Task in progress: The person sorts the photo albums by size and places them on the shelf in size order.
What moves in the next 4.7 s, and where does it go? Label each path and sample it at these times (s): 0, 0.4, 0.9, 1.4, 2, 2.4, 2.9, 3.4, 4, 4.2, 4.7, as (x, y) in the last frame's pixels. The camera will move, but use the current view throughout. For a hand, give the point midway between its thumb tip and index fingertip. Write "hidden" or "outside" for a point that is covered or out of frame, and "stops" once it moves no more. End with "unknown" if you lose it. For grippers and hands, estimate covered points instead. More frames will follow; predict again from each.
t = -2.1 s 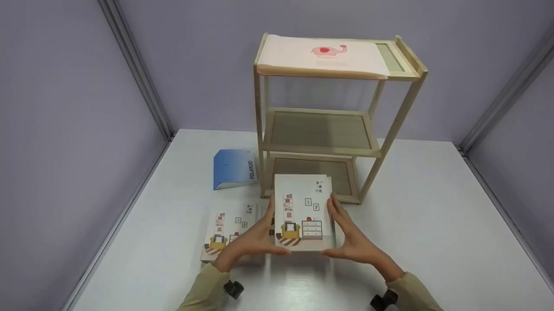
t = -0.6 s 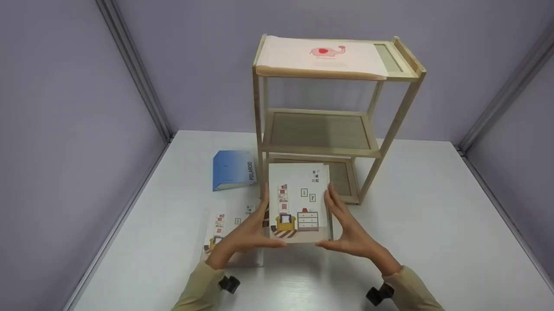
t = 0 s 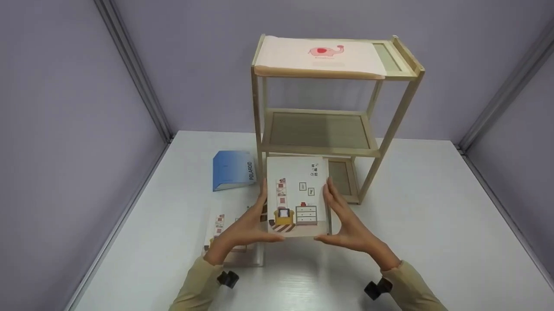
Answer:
white illustrated photo album: (298, 197) (298, 194) (298, 192) (297, 189) (297, 186) (296, 185) (294, 182) (294, 178) (293, 175) stops
left hand: (275, 206) (275, 204) (276, 201) (274, 198) (273, 196) (273, 194) (272, 192) (272, 190) (271, 186) stops
right hand: (321, 212) (321, 210) (320, 207) (319, 204) (319, 202) (319, 201) (317, 198) (316, 196) stops

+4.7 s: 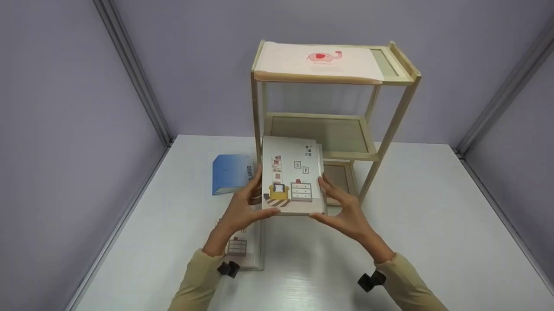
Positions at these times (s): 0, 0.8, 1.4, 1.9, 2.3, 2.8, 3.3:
white illustrated photo album: (293, 175) (292, 169) (291, 165) (290, 161) (289, 158) (289, 155) (289, 153)
left hand: (270, 186) (270, 181) (269, 178) (269, 174) (268, 172) (268, 169) (267, 167)
right hand: (316, 196) (316, 191) (314, 186) (314, 184) (313, 180) (312, 177) (312, 175)

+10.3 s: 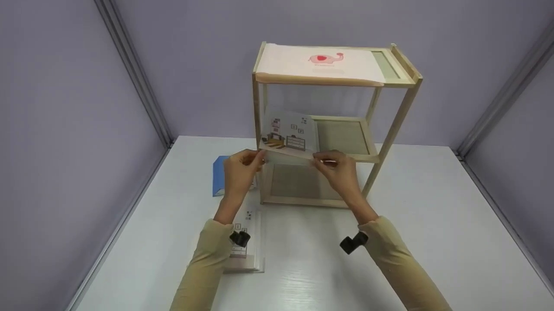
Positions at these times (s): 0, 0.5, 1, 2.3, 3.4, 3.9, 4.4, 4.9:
left hand: (266, 154) (266, 153) (266, 152) (263, 168) (258, 182) (256, 187) (253, 191) (249, 195)
right hand: (314, 158) (312, 157) (312, 157) (319, 167) (300, 188) (294, 196) (291, 200) (290, 202)

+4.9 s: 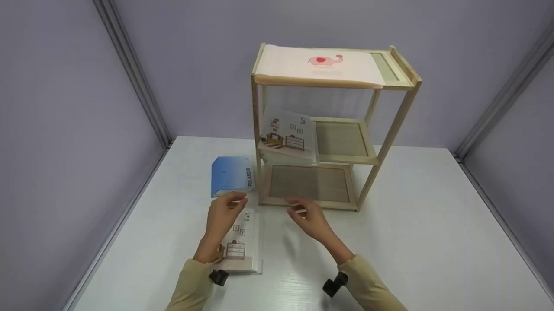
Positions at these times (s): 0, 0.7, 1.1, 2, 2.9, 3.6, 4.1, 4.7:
left hand: (248, 196) (244, 201) (242, 206) (232, 210) (220, 213) (217, 219) (216, 221) (222, 221)
right hand: (288, 204) (284, 210) (281, 215) (273, 227) (268, 232) (263, 235) stops

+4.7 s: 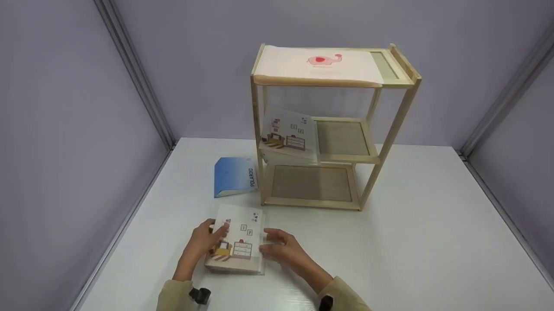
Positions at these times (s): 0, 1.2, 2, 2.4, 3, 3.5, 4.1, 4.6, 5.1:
white illustrated photo album: (237, 238) (244, 236) (244, 235) (245, 235) (251, 233) (257, 229) (261, 227) (264, 224) (264, 221)
left hand: (225, 221) (231, 220) (230, 220) (231, 220) (236, 224) (240, 229) (242, 233) (245, 231) (245, 230)
right hand: (264, 236) (268, 236) (268, 235) (270, 235) (273, 233) (276, 234) (281, 236) (285, 233) (286, 231)

